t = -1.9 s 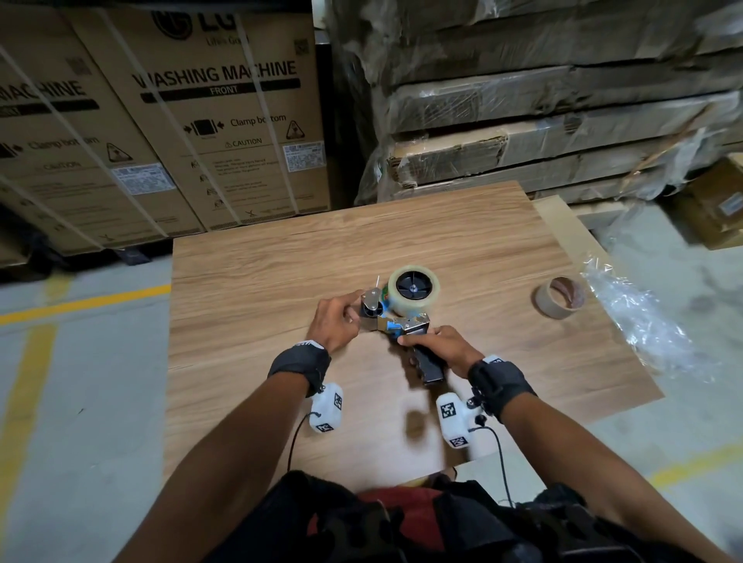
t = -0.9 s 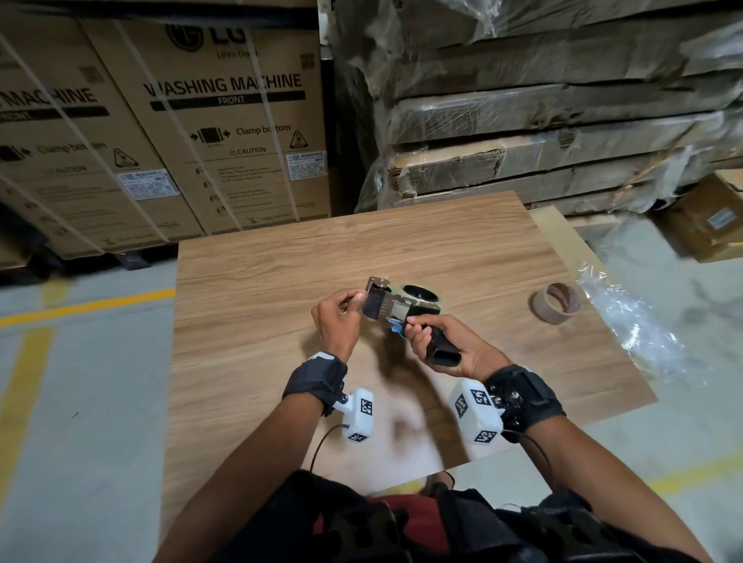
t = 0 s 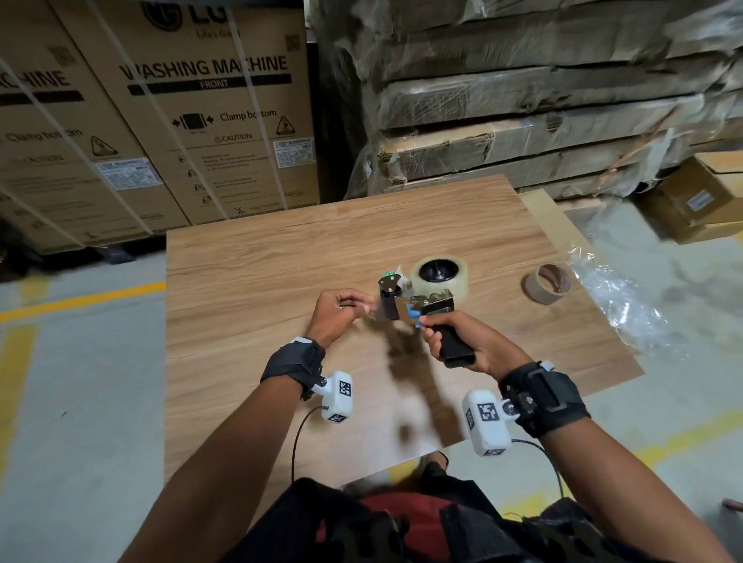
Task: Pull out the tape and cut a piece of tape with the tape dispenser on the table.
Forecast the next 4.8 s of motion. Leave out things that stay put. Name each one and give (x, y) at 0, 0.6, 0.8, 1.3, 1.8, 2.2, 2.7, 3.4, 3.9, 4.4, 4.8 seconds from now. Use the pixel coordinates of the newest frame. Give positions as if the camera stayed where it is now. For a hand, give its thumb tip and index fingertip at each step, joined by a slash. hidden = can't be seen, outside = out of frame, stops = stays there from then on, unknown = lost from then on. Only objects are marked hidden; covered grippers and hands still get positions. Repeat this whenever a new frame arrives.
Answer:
tape dispenser with clear tape roll: (427, 302) (432, 290) (430, 296) (429, 328) (422, 335) (426, 344) (443, 380) (449, 393) (468, 441) (469, 442) (479, 470)
left hand: (360, 314)/(369, 304) (386, 314)/(393, 312) (381, 323)/(393, 320) (379, 342)/(391, 336) (379, 353)/(388, 334) (379, 355)/(390, 330) (384, 363)/(397, 319) (403, 392)/(407, 357) (433, 447)/(429, 388) (432, 464)/(427, 406) (431, 465)/(436, 400)
right hand: (421, 324)/(424, 325) (425, 327)/(429, 336) (421, 336)/(433, 357) (419, 362)/(427, 379) (422, 377)/(435, 388) (424, 388)/(438, 398) (444, 433)/(465, 447) (447, 441)/(464, 459) (467, 500)/(470, 506) (474, 502)/(477, 504) (487, 540)/(499, 552)

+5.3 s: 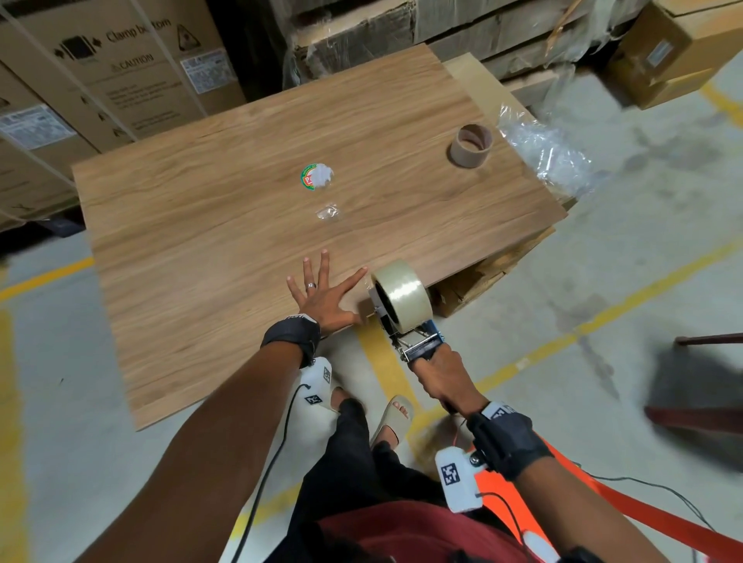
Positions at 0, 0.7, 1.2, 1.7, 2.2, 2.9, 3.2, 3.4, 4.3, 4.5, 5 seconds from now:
tape dispenser with clear tape roll: (405, 316) (401, 322) (397, 325) (403, 334) (454, 297) (427, 202) (394, 185) (383, 173) (330, 129) (323, 125) (332, 94)
left hand: (366, 325)/(365, 268) (360, 325)/(365, 268) (365, 323)/(365, 268) (365, 322)/(365, 269) (366, 326)/(365, 269) (351, 231)/(335, 204) (342, 193)/(338, 167) (327, 180)/(327, 161) (277, 137)/(280, 127) (276, 135)/(275, 130) (281, 113)/(282, 104)
right hand: (415, 366)/(421, 371) (405, 369)/(412, 371) (406, 374)/(416, 374) (415, 381)/(422, 383) (458, 352)/(461, 359) (407, 248)/(409, 252) (376, 217)/(372, 220) (365, 203)/(360, 206) (319, 159)/(317, 161) (314, 157)/(311, 157) (323, 131)/(322, 131)

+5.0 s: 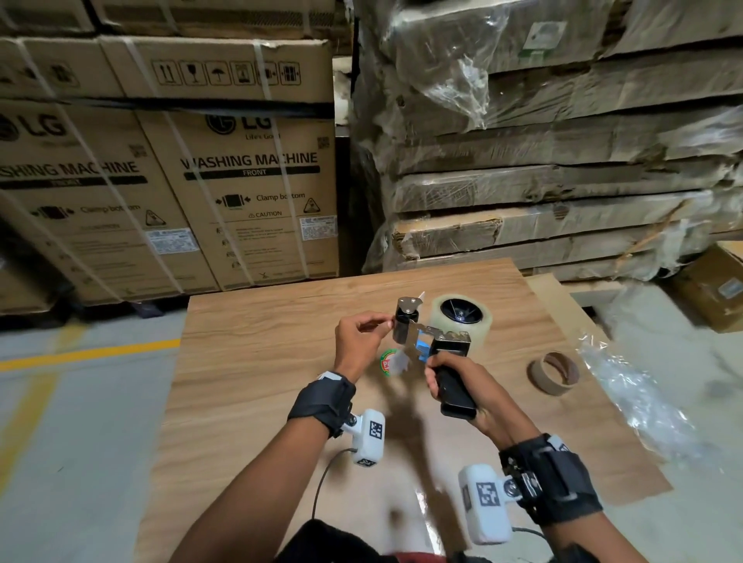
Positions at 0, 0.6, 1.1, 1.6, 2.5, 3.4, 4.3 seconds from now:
tape dispenser with clear tape roll: (445, 337) (485, 323) (493, 322) (488, 323) (475, 320) (460, 320) (450, 306)
left hand: (388, 325)/(391, 318) (429, 320)/(434, 302) (444, 315)/(440, 298) (427, 310)/(428, 307) (422, 297)/(423, 306) (398, 304)/(405, 302) (365, 317)/(377, 314)
right hand: (427, 365)/(427, 367) (471, 347)/(472, 349) (479, 341)/(481, 341) (474, 342)/(480, 344) (477, 339)/(483, 338) (461, 341)/(464, 341) (441, 336)/(444, 337)

